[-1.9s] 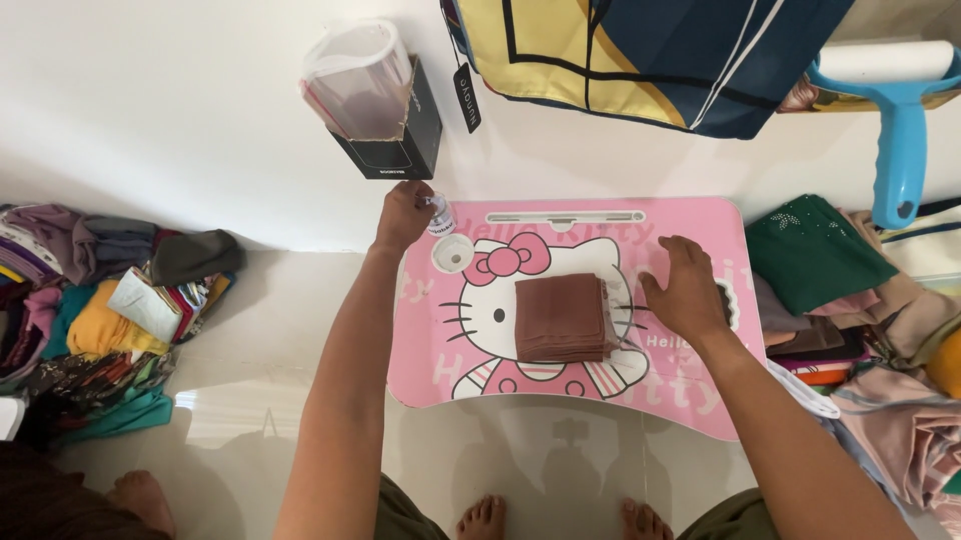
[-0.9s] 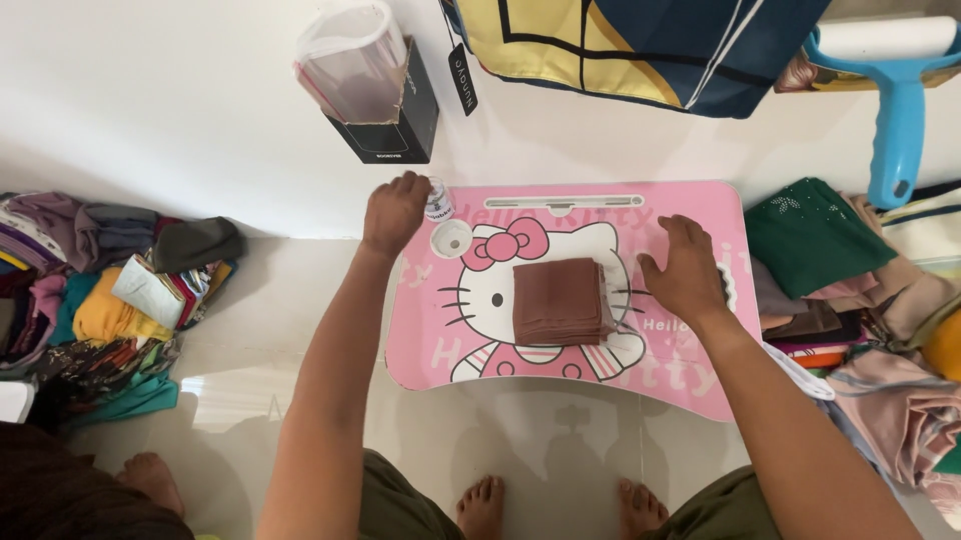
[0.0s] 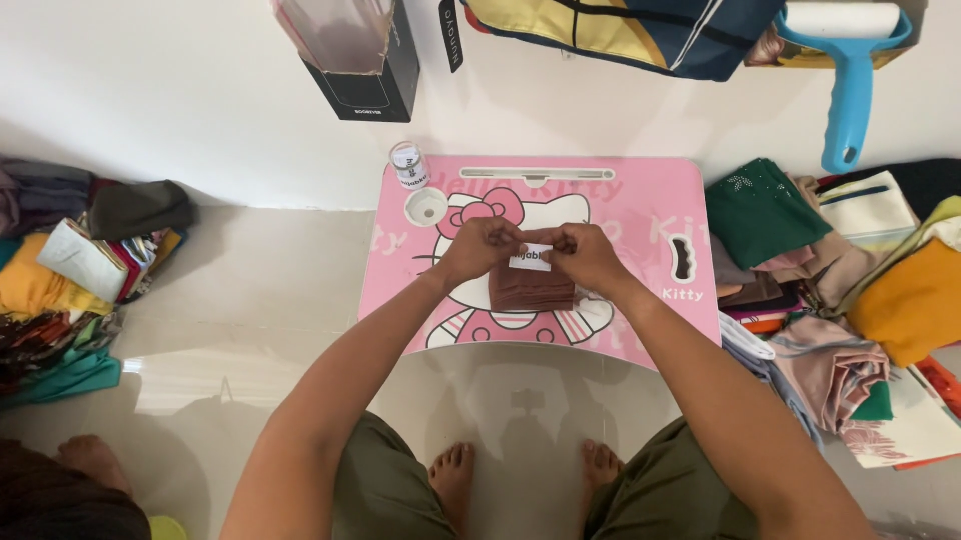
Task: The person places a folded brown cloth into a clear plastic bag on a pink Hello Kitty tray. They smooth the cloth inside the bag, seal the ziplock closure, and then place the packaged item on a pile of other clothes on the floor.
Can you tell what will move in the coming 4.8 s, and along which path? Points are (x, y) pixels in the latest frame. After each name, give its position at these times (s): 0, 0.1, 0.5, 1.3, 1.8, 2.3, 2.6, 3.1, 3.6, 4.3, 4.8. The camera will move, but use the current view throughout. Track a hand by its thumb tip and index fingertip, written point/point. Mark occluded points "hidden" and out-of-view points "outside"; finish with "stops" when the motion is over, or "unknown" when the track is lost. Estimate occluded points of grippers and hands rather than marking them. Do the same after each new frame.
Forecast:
folded brown cloth: (533, 279) (533, 279) (533, 279) (533, 279) (540, 273) (524, 277) (539, 269) (541, 277) (543, 283) (541, 274) (552, 281)
clear plastic bag: (596, 305) (596, 305) (596, 305) (599, 286) (596, 294) (470, 279) (420, 285) (414, 279) (426, 277) stops
white hijabku label: (530, 256) (529, 257) (524, 262) (530, 264) (537, 276) (508, 279) (525, 264) (532, 264) (534, 269) (528, 262) (536, 273)
left hand: (524, 251)/(526, 239) (521, 253)/(522, 240) (513, 261)/(515, 247) (517, 261)/(520, 240) (538, 264)/(520, 269) (446, 248)/(446, 238) (381, 280)/(373, 266) (414, 269)/(384, 244) (515, 331)/(530, 299) (504, 311)/(517, 291) (516, 313)/(519, 306)
right hand: (540, 258)/(541, 248) (540, 258)/(540, 249) (536, 264)/(536, 253) (576, 289)/(597, 256) (603, 255)/(609, 252) (480, 295)/(490, 255) (543, 258)/(538, 225) (521, 274)/(549, 243) (529, 279)/(546, 259) (520, 306)/(527, 274) (532, 349)/(528, 303)

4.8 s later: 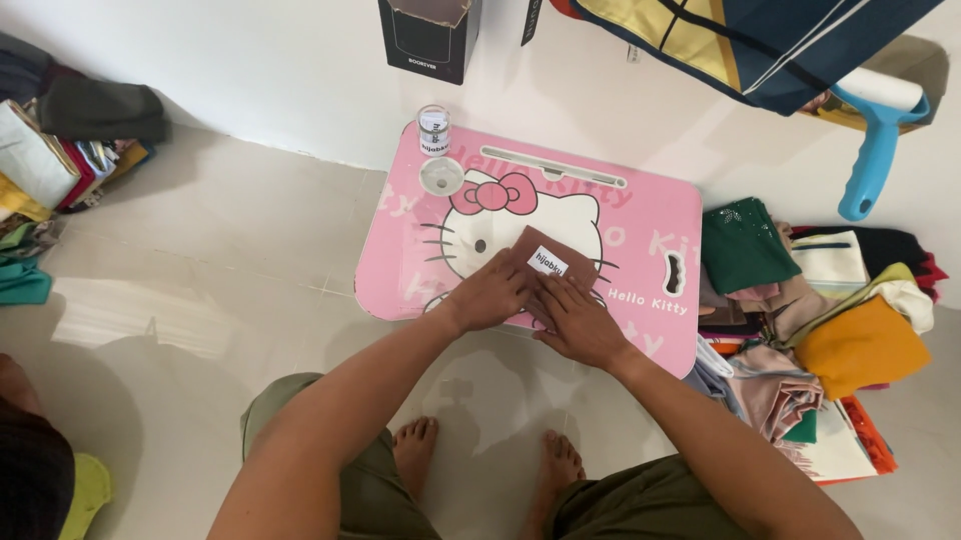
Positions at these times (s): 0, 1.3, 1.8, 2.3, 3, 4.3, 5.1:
folded brown cloth: (547, 274) (560, 307) (562, 300) (562, 299) (571, 293) (543, 274) (552, 301)
white hijabku label: (548, 262) (565, 288) (564, 286) (564, 284) (566, 276) hidden hidden
left hand: (521, 298)/(525, 292) (514, 334)/(552, 304) (530, 329)/(550, 294) (531, 324)/(540, 300) (548, 311)/(557, 267) (535, 272)/(538, 243) (542, 259)/(545, 231)
right hand: (531, 335)/(535, 290) (573, 342)/(569, 328) (583, 325)/(576, 301) (585, 323)/(574, 303) (591, 311)/(585, 284) (541, 290)/(548, 255) (537, 292)/(530, 250)

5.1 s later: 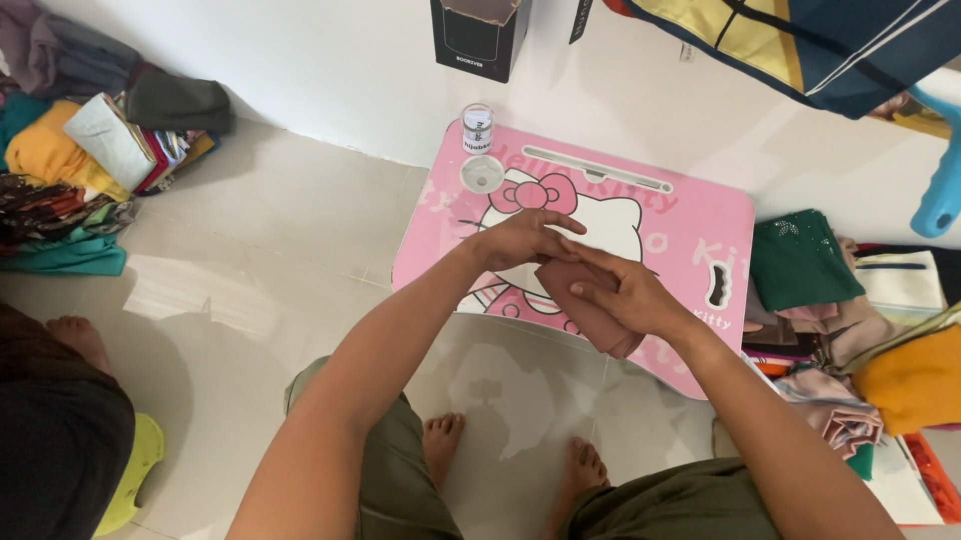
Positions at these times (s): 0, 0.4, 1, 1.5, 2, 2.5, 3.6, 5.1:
folded brown cloth: (587, 303) (604, 306) (670, 284) (639, 262) (631, 254) (630, 254) (673, 237) (636, 248)
clear plastic bag: (473, 245) (476, 255) (510, 259) (539, 235) (574, 248) (577, 250) (598, 207) (566, 129)
left hand: (579, 260)/(585, 233) (518, 290)/(514, 259) (511, 264)/(515, 259) (565, 197)/(561, 176) (605, 235)/(604, 215) (616, 252)/(613, 228) (593, 217)/(544, 191) (579, 183)/(558, 171)
right hand: (572, 293)/(568, 250) (590, 289)/(578, 266) (663, 261)/(654, 238) (629, 237)/(621, 218) (599, 225)/(611, 215) (623, 215)/(620, 233) (712, 188)/(666, 214) (652, 218)/(637, 232)

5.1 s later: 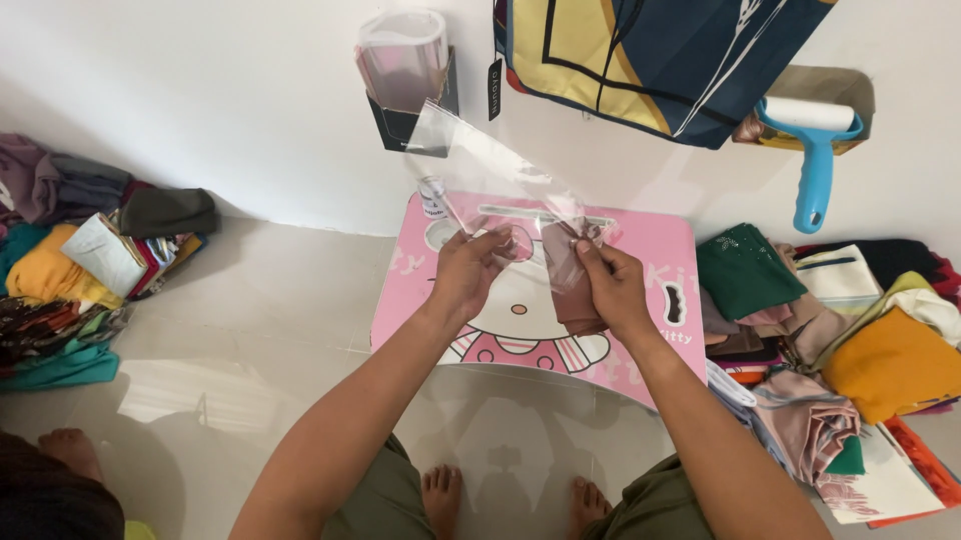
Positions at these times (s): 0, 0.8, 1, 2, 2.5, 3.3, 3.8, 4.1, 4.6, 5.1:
folded brown cloth: (575, 279) (580, 280) (583, 279) (575, 282) (602, 274) (578, 285) (574, 285) (576, 284) (572, 289) (568, 288)
clear plastic bag: (497, 187) (506, 213) (503, 203) (488, 209) (441, 205) (457, 203) (474, 198) (468, 188) (469, 195) (466, 207)
left hand: (510, 231)/(495, 223) (523, 232)/(521, 212) (525, 253)/(527, 213) (515, 228)/(509, 221) (488, 217)/(478, 211) (508, 226)/(502, 213) (513, 218)/(520, 208) (507, 216)/(514, 212) (503, 222)/(508, 210) (491, 214)/(507, 204)
right hand: (583, 251)/(574, 265) (577, 252)/(571, 258) (578, 251)/(573, 255) (567, 254)/(560, 254) (600, 254)/(591, 236) (573, 262)/(567, 245) (571, 261)/(566, 246) (575, 259)/(571, 244) (570, 263)/(566, 248) (562, 267)/(560, 249)

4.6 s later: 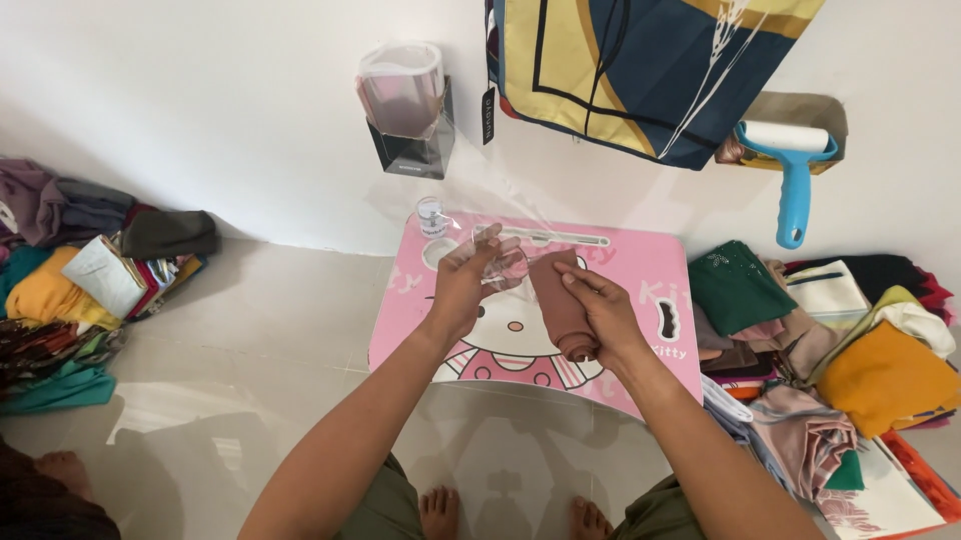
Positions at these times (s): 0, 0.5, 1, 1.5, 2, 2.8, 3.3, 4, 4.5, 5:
clear plastic bag: (464, 214) (461, 226) (454, 233) (466, 242) (465, 243) (464, 250) (475, 267) (484, 262) (483, 267) (476, 268)
left hand: (497, 240)/(502, 229) (485, 232)/(500, 223) (493, 245)/(496, 233) (492, 243)/(488, 234) (496, 245)/(498, 237) (507, 255)/(492, 233) (537, 277)/(523, 267) (537, 284)/(525, 278) (545, 279)/(531, 278) (536, 264)/(528, 271)
right hand: (562, 279)/(559, 265) (555, 283)/(552, 265) (562, 281)/(560, 264) (558, 285)/(556, 266) (562, 281)/(560, 262) (545, 287)/(537, 272) (555, 297)/(562, 263) (544, 307)/(564, 258) (552, 299)/(561, 276) (550, 301)/(560, 281)

